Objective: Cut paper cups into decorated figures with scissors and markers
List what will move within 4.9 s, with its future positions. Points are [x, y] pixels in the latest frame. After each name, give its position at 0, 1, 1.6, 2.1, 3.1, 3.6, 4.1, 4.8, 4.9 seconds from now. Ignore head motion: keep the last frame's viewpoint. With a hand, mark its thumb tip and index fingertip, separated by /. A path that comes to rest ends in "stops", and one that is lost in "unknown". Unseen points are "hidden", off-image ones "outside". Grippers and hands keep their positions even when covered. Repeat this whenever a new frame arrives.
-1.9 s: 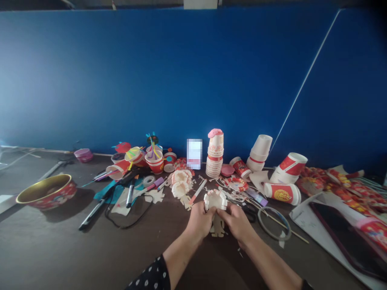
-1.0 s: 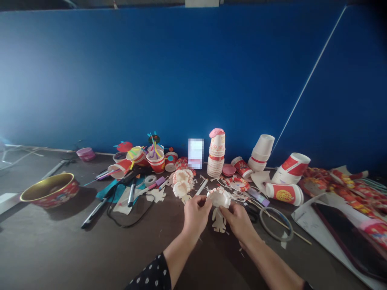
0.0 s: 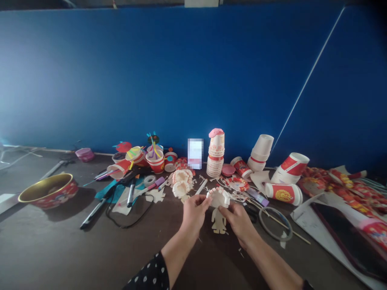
left hand: [213, 196]/[211, 200] [215, 196]/[212, 191] [212, 196]/[212, 195] [216, 199]/[213, 191] [216, 201]/[216, 203] [218, 205]/[217, 210] unknown
right hand: [219, 205]/[214, 205] [217, 208]/[213, 209] [215, 215]/[212, 217] [215, 213]/[214, 215] [219, 203]/[216, 207] [218, 204]/[213, 205] [219, 203]/[216, 210] [217, 208]/[222, 220] [220, 206]/[224, 215]

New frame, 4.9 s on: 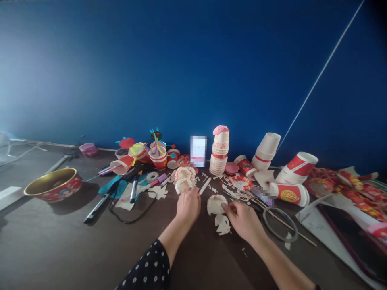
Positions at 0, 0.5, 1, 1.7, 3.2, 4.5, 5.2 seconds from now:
white marker pen: [204, 186] [210, 178] [237, 199] [242, 197] [235, 195] [230, 195] [231, 195]
left hand: [198, 195]/[200, 195] [203, 189]/[204, 183] [222, 204]/[222, 199] [220, 198]/[221, 204] [215, 209]/[211, 198] [215, 209]/[214, 194] [215, 209]/[214, 194]
right hand: [223, 204]/[227, 214] [228, 199]/[228, 204] [236, 193]/[231, 198] [236, 190]/[237, 198] [226, 197]/[228, 201] [223, 198]/[224, 202] [224, 197]/[225, 202]

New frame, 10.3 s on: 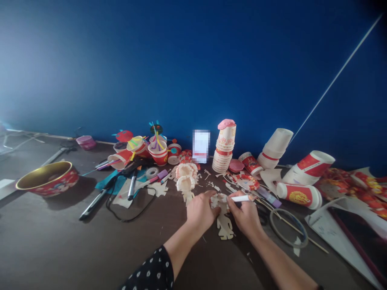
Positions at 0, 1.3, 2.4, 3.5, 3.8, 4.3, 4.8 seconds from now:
left hand: [218, 209]/[216, 193] [218, 209]/[215, 193] [218, 209]/[216, 193] [218, 209]/[216, 193] [218, 209]/[216, 193] [218, 209]/[215, 193] [222, 210]/[223, 215]
right hand: [227, 197]/[229, 202] [227, 197]/[227, 201] [230, 196]/[231, 200] [227, 198]/[228, 202] [228, 197]/[228, 202] [229, 197]/[229, 201] [237, 194]/[237, 200]

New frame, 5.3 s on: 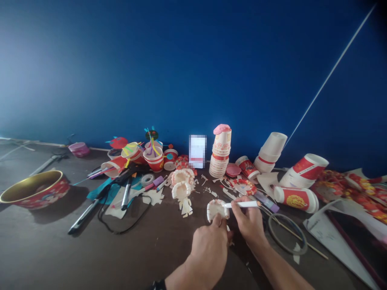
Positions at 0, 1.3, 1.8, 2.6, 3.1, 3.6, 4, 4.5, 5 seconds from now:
left hand: [227, 231]/[225, 221] [225, 234]/[226, 224] [225, 233]/[225, 221] [222, 235]/[224, 221] stops
right hand: [233, 201]/[234, 206] [229, 204]/[231, 210] stops

